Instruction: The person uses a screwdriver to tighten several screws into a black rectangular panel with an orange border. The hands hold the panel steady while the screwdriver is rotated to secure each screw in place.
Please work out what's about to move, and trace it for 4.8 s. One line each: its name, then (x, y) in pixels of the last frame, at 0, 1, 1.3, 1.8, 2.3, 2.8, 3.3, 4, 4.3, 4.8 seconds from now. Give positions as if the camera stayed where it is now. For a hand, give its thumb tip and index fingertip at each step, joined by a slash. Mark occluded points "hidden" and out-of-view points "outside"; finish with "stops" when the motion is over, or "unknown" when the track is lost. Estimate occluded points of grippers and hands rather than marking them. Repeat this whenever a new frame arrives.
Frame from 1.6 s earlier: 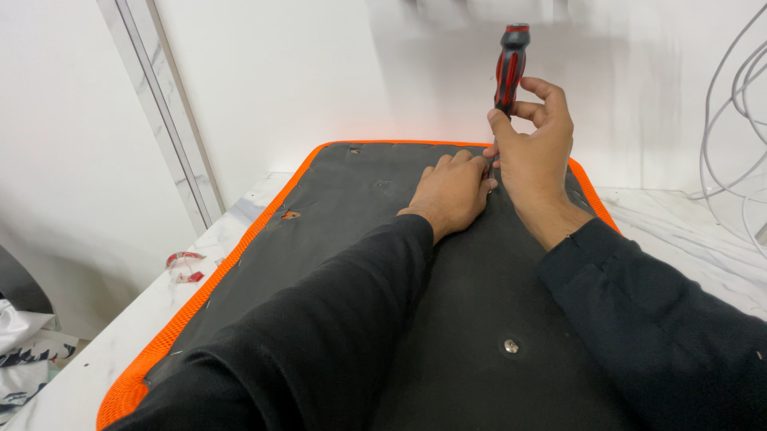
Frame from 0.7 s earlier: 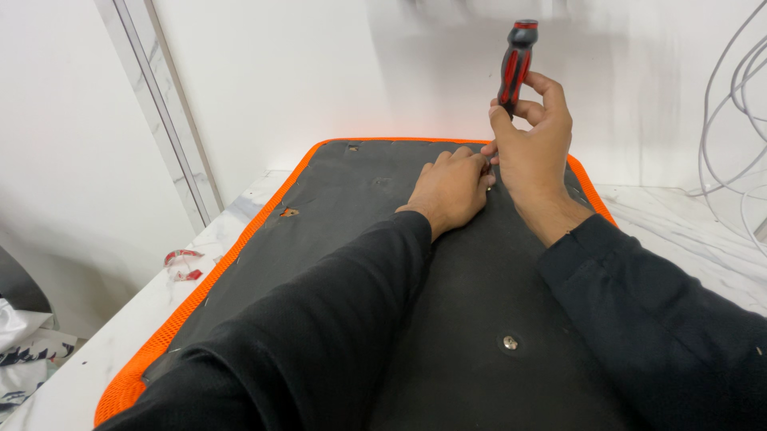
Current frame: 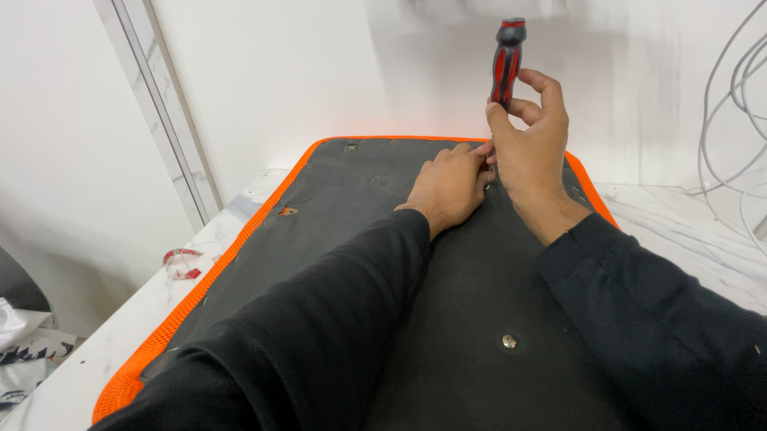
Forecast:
left hand: (490, 174)/(482, 166) (491, 176)/(482, 166) (489, 173)/(481, 169) (491, 179)/(482, 175) (491, 185)/(480, 184) stops
right hand: (492, 109)/(521, 74) (485, 114)/(516, 80) (490, 112)/(514, 79) (487, 111)/(517, 81) (489, 114)/(518, 78) (490, 114)/(520, 79) (486, 117)/(514, 81) (487, 113)/(516, 82) (486, 111)/(507, 86) (494, 113)/(515, 87)

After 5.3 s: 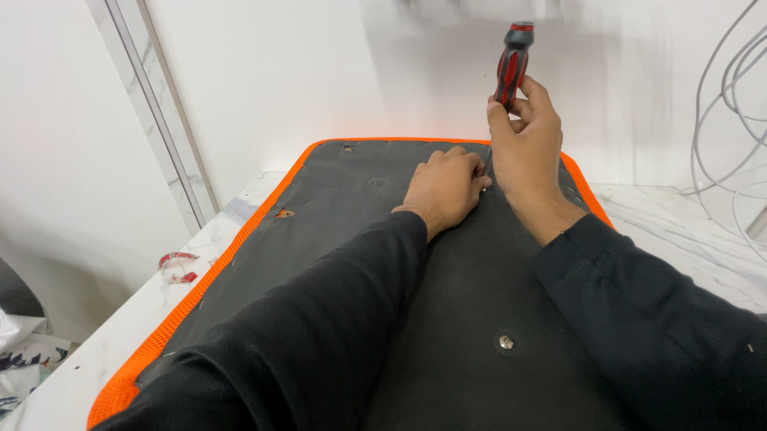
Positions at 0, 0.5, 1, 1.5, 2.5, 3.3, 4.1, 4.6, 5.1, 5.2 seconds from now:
red and black screwdriver: (503, 99) (498, 101) (505, 102) (515, 107) (465, 118) (430, 118) (439, 126) stops
silver screw: hidden hidden (470, 183) (469, 181) hidden (369, 167) (360, 180) (362, 171) stops
left hand: (489, 180)/(477, 180) (487, 183)/(475, 183) (462, 188)/(472, 181) (461, 188)/(469, 173) (364, 153)/(360, 148) (375, 168)/(371, 165) (359, 169)/(358, 167) (362, 175)/(353, 167) (369, 180)/(361, 176) (364, 174)/(356, 172)
right hand: (493, 107)/(509, 79) (487, 110)/(502, 85) (484, 113)/(512, 90) (491, 116)/(507, 101) (443, 105)/(451, 102) (409, 105)/(421, 104) (421, 117)/(436, 119) (418, 121)/(439, 117) stops

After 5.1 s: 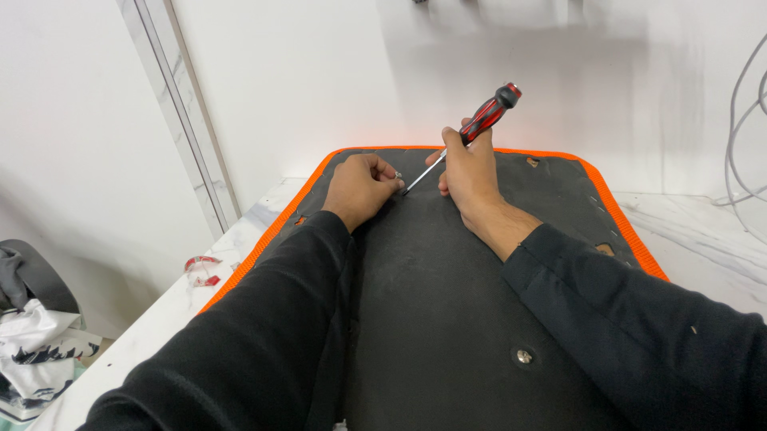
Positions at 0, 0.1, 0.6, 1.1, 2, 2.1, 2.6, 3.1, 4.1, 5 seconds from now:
red and black screwdriver: (470, 132) (470, 132) (468, 133) (455, 129) (409, 94) (406, 97) (411, 95) (393, 83) (400, 88) (399, 88)
left hand: (401, 185)/(393, 181) (396, 180)/(388, 177) (385, 181)/(384, 174) (391, 176)/(391, 173) (387, 179)/(389, 168) (388, 179)/(391, 168) (386, 178)/(391, 169) (389, 174)/(393, 168) (389, 177)/(389, 161) (391, 174)/(387, 156)
right hand: (450, 132)/(469, 123) (450, 133)/(469, 123) (450, 133)/(466, 125) (437, 120)/(443, 119) (387, 93)/(401, 99) (384, 98)/(398, 105) (389, 95)/(406, 87) (381, 94)/(405, 61) (398, 97)/(406, 69) (396, 98)/(407, 68)

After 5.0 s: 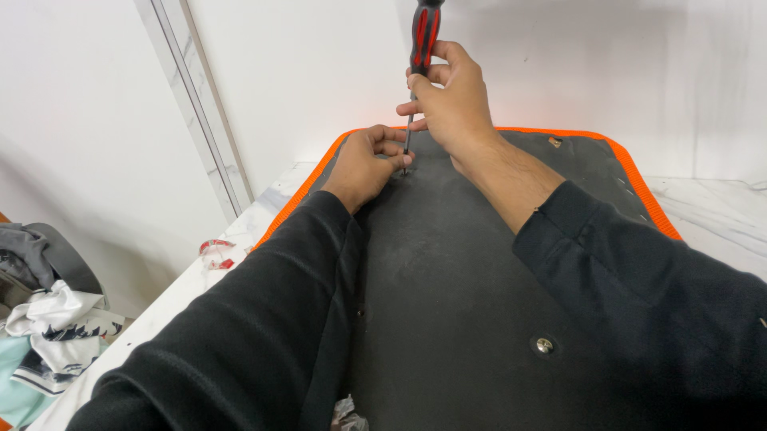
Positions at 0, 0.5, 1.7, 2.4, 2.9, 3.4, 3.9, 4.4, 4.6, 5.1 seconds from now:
right hand: (415, 79)/(427, 47) (401, 83)/(409, 55) (409, 81)/(422, 52) (401, 84)/(412, 54) (406, 83)/(418, 54) (404, 85)/(417, 52) (406, 85)/(417, 51) (408, 84)/(419, 50) stops

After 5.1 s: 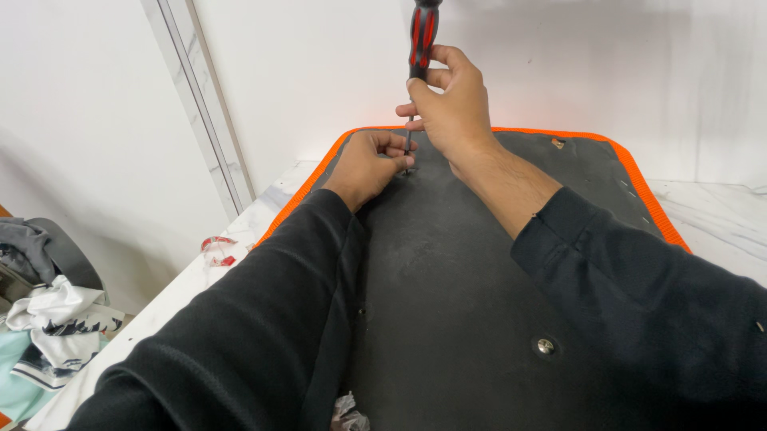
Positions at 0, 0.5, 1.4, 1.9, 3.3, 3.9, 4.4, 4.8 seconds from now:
red and black screwdriver: (418, 71) (419, 73) (430, 73) (494, 102) (449, 172) stops
right hand: (415, 84)/(428, 48) (412, 82)/(427, 54) (411, 83)/(434, 58) (480, 88)/(484, 90) (437, 164)/(416, 157) (438, 162)/(416, 152) (435, 165)/(416, 155) (433, 163)/(426, 142)

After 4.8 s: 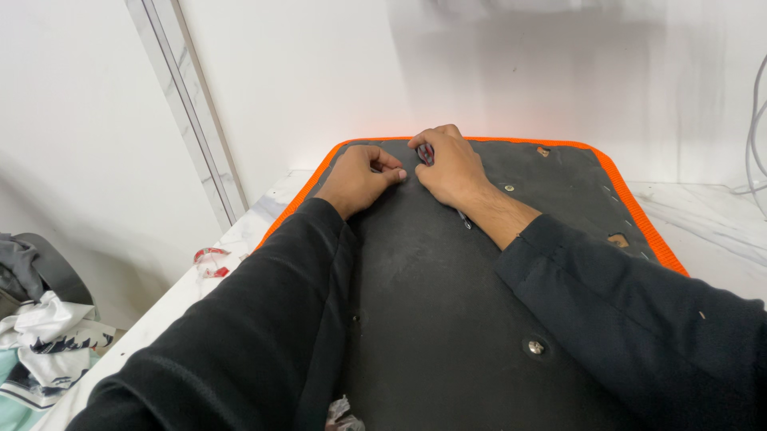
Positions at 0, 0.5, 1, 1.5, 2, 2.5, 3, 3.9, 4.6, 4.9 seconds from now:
red and black screwdriver: (439, 176) (438, 173) (444, 156) (484, 118) (454, 108) (461, 110) stops
right hand: (421, 169)/(414, 148) (422, 171)/(444, 143) (425, 142)/(439, 152) (488, 89)/(490, 96) (433, 97)/(436, 110) (440, 97)/(438, 116) stops

